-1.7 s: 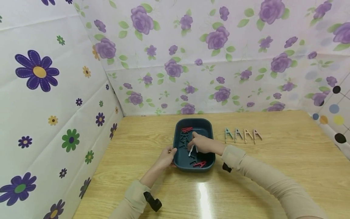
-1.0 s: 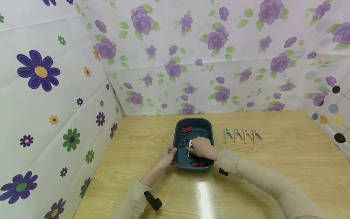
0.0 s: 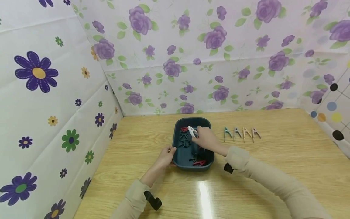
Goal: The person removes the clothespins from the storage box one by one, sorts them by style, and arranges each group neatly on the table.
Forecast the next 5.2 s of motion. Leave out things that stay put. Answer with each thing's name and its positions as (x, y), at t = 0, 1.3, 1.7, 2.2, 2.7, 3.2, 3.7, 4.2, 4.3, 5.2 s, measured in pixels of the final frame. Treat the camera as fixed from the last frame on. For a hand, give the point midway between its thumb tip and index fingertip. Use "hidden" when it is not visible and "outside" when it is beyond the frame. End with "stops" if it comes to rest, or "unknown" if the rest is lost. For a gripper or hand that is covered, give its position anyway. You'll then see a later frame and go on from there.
white clothespin: (192, 131) (219, 123) (228, 127) (237, 128) (248, 128) (255, 128) (263, 130) (266, 133) stops
right hand: (193, 136) (218, 127) (226, 132) (235, 133) (245, 133) (251, 134) (259, 136) (262, 139) (262, 138) (250, 134)

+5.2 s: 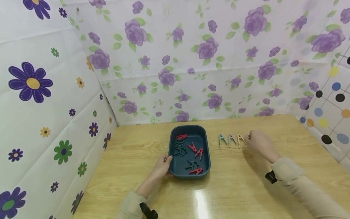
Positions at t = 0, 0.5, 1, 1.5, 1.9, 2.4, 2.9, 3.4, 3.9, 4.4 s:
red clothespin: (197, 171) (197, 171) (197, 171) (197, 171) (197, 171) (195, 171) (193, 164) (191, 158) (192, 150) (198, 145)
right hand: (244, 140) (230, 138) (217, 139) (204, 139) (195, 147) (189, 166) (187, 166) (190, 160) (191, 152) (196, 146)

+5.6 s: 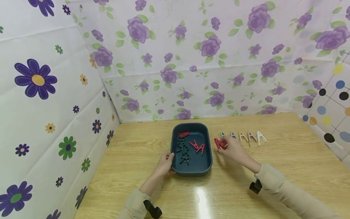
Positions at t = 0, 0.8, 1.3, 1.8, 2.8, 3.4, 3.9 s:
red clothespin: (219, 144) (226, 154) stops
right hand: (215, 146) (223, 157) (224, 160) (223, 154) (206, 144) (195, 148) (195, 150)

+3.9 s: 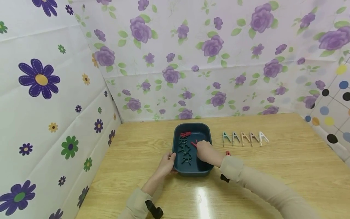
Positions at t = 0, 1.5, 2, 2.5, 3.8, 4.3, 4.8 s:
red clothespin: hidden (196, 143) (202, 135) (213, 135) (236, 155) (237, 159) (237, 159)
right hand: (197, 150) (195, 144) (201, 139) (211, 138) (233, 156) (222, 146) (196, 143)

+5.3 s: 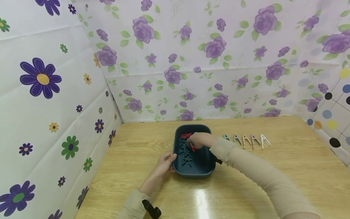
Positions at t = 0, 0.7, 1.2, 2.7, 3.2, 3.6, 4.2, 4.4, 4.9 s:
red clothespin: (193, 148) (193, 151) (191, 149) (219, 136) (230, 143) (239, 149) (247, 156) (246, 157) (247, 160)
right hand: (191, 145) (189, 145) (188, 141) (217, 139) (228, 146) (235, 153) (244, 158) (243, 158) (241, 155)

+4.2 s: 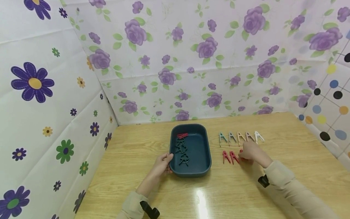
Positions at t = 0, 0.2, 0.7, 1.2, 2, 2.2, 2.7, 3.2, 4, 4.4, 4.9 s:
right hand: (239, 155) (238, 155) (235, 153) (227, 142) (205, 138) (201, 139) (193, 138) (185, 136) (179, 135) (181, 139) (183, 139)

